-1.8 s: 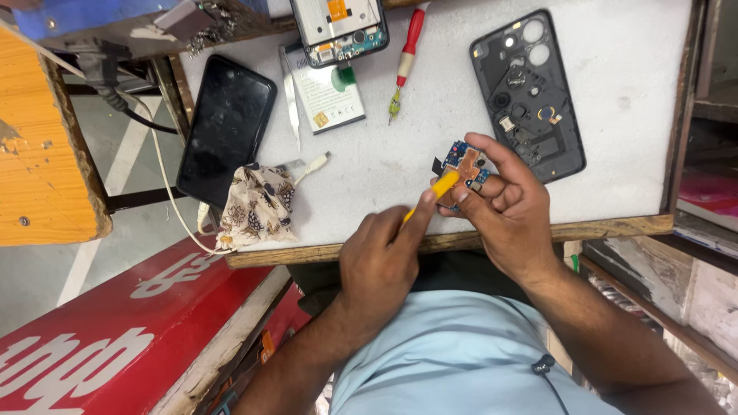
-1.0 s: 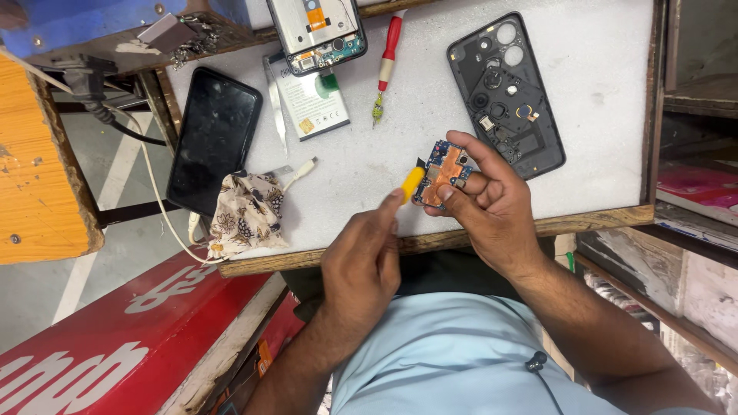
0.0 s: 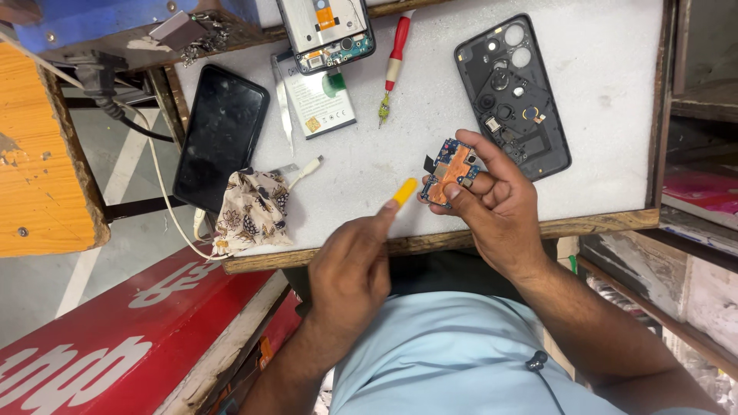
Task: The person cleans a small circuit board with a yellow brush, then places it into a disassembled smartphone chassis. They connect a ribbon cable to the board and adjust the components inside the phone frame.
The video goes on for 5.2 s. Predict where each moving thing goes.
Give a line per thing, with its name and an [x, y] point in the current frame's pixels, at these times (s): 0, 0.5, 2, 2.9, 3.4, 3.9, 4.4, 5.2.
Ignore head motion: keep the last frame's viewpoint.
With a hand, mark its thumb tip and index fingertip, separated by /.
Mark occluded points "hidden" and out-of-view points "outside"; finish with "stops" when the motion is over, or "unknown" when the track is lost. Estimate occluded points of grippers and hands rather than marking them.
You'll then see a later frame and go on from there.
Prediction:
yellow brush: [398, 199] [422, 186] [347, 125] [322, 181] stops
blue and copper main circuit board: [450, 174] [450, 177] [436, 156] hidden hidden hidden hidden hidden
open smartphone chassis: [324, 21] [324, 21] [324, 21] [397, 152] [427, 140] [420, 141] [427, 143] [435, 141]
left hand: [375, 243]/[391, 203] [399, 234]/[420, 193] [338, 140]/[318, 103] [420, 243]/[413, 217] [441, 238]/[449, 217] [439, 239]/[445, 220] [439, 244]/[432, 221] [428, 235]/[427, 212]
right hand: [452, 187]/[462, 136] [447, 193]/[453, 141] [435, 181]/[440, 113] [471, 132]/[398, 113] [480, 132]/[416, 114] [469, 131]/[402, 121] [480, 136]/[408, 113] [486, 157]/[440, 109]

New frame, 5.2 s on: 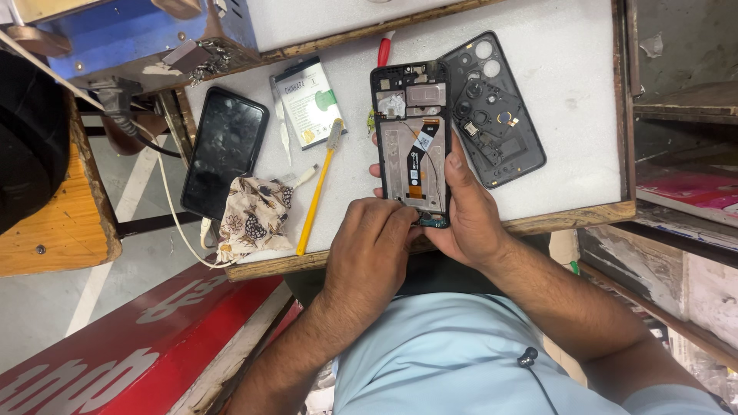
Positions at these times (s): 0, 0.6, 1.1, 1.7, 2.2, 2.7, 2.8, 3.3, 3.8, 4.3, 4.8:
blue and copper main circuit board: hidden hidden hidden hidden [439, 165] [428, 174] [435, 184] [433, 205] [434, 205] [431, 210] [427, 203]
open smartphone chassis: [412, 144] [412, 146] [403, 149] [400, 110] [378, 116] stops
small teal sub-board: [429, 219] [421, 218] [424, 240] [171, 216] [91, 238] [126, 235] [112, 240] [97, 227] [61, 242] [14, 267] hidden
left hand: [414, 232]/[411, 210] [404, 224]/[403, 208] [406, 235]/[413, 224] [173, 235]/[154, 238] [103, 251]/[91, 259] [137, 250]/[123, 257] [127, 252]/[118, 259] [114, 245]/[103, 252] [87, 261]/[71, 266] [31, 275]/[27, 284] outside/[442, 409]
right hand: [457, 156]/[418, 118] [430, 176]/[420, 116] [419, 195]/[407, 121] [424, 142]/[418, 102] [472, 183]/[471, 147] [440, 194]/[419, 147] [439, 196]/[423, 156] [450, 203]/[446, 178] [450, 199]/[444, 186] [449, 200]/[441, 184] [447, 200]/[435, 177]

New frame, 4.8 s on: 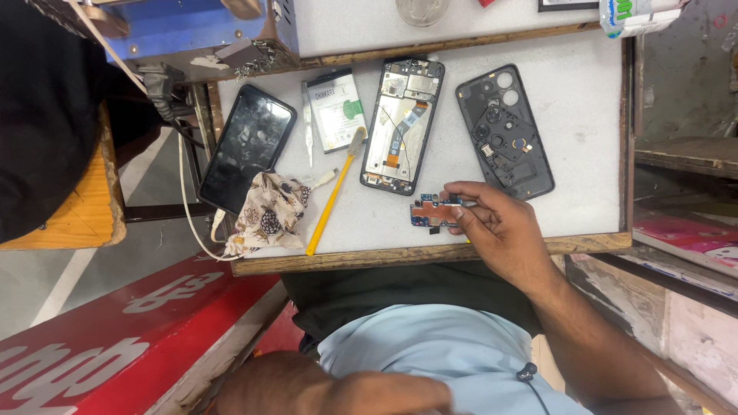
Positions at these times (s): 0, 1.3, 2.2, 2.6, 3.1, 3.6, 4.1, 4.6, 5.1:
blue and copper main circuit board: [439, 212] [439, 207] [439, 207] [439, 207] [436, 224] [463, 198] [464, 198] [458, 212] [478, 207]
open smartphone chassis: [402, 126] [402, 126] [402, 126] [402, 126] [402, 126] [402, 126] [402, 126] [402, 126] [407, 109]
white and green plastic packet: [639, 15] [639, 15] outside outside hidden hidden hidden hidden hidden
left hand: outside/[450, 413] [356, 263]/[374, 236] [367, 239]/[372, 219] [422, 234]/[417, 206] [422, 232]/[416, 215] [445, 254]/[436, 233] [279, 196]/[272, 181] [365, 159]/[362, 139] [434, 159]/[407, 86]
right hand: [458, 210]/[447, 188] [565, 107]/[600, 49] outside [486, 189]/[475, 158] [456, 234]/[443, 209] [497, 173]/[444, 151] [479, 185]/[447, 167] [471, 196]/[437, 189] [509, 183]/[459, 178]

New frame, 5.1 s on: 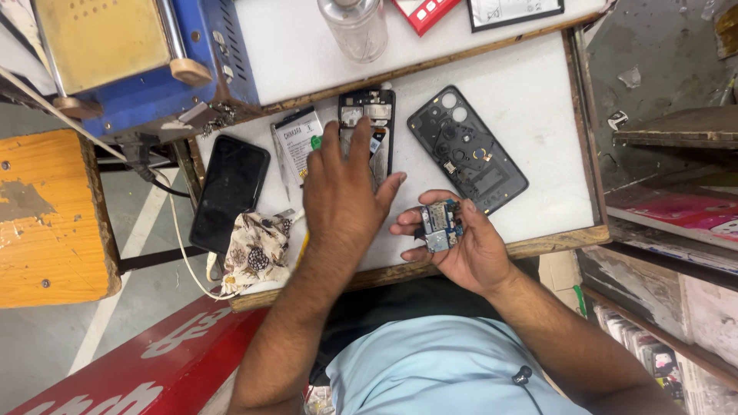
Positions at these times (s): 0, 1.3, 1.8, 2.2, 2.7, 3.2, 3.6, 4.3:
yellow brush: [304, 244] [304, 244] [304, 244] [315, 209] [325, 179] [330, 249] [372, 224] [398, 239]
blue and copper main circuit board: [441, 225] [439, 222] [446, 216] [449, 220] [461, 217] [426, 230] [418, 243] [430, 215]
open smartphone chassis: [367, 138] [381, 193] stops
patterned cloth: [257, 251] [212, 284] [236, 262] [255, 244] stops
left hand: [399, 182]/[362, 119] [281, 212]/[270, 196] [283, 205]/[278, 188] [343, 167]/[343, 148] [332, 192]/[314, 182] [366, 266]/[358, 247] [395, 242]/[400, 227] [404, 274]/[423, 233]
right hand: [469, 199]/[423, 198] [455, 205]/[424, 193] [472, 196]/[430, 173] [479, 198]/[436, 189] [478, 206]/[461, 199] [453, 207]/[429, 183] [432, 232]/[404, 204] [484, 193]/[422, 187]

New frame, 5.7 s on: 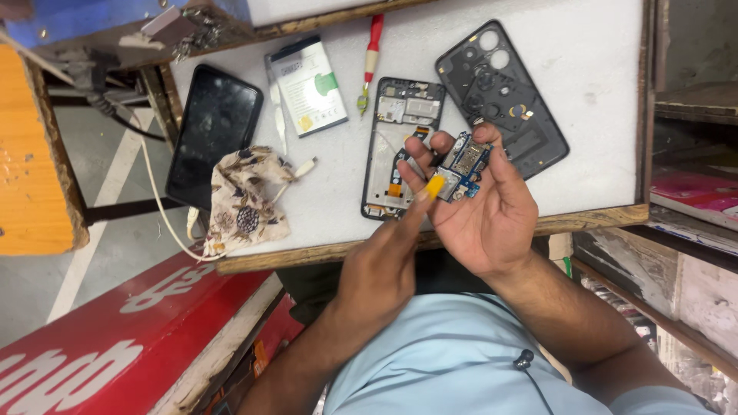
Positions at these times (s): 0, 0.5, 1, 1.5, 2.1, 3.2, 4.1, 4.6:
yellow brush: [428, 193] [434, 185] [445, 192] [443, 202] [433, 225] [443, 203] [424, 172] [424, 163]
blue and copper main circuit board: [462, 168] [476, 179] [465, 171] [465, 180] [468, 189] [480, 187] [454, 182] [451, 187]
left hand: [412, 238]/[424, 193] [419, 244]/[444, 184] [423, 246]/[453, 199] [420, 257]/[453, 206] [418, 254]/[453, 209] [419, 246]/[435, 200] [414, 232]/[439, 174] [405, 214]/[429, 161]
right hand: [498, 153]/[482, 147] [524, 160]/[496, 160] [516, 157]/[478, 155] [516, 158]/[477, 158] [512, 163]/[473, 160] [484, 187]/[458, 144] [456, 177]/[426, 149] [456, 178]/[427, 145]

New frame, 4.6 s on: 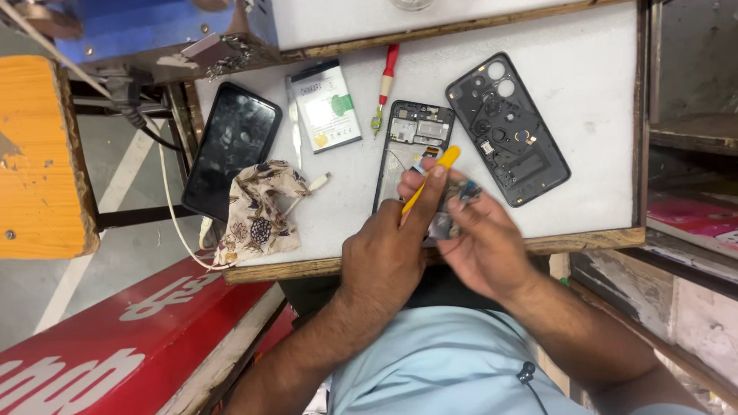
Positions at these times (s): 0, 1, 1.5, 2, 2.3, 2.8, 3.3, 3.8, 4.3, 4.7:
yellow brush: [427, 184] [328, 37] [329, 117] [330, 169] [331, 193] [346, 208] [399, 221] [433, 210] [435, 211] [434, 190]
left hand: [408, 233]/[432, 183] [319, 97]/[308, 46] unknown
right hand: [458, 200]/[429, 168] [474, 204]/[445, 184] [469, 196]/[448, 170] [468, 192]/[448, 171] [461, 199]/[447, 180] [456, 195]/[443, 167] [458, 201]/[447, 167] [453, 208]/[444, 176] [459, 201]/[452, 171] [452, 203]/[444, 175]

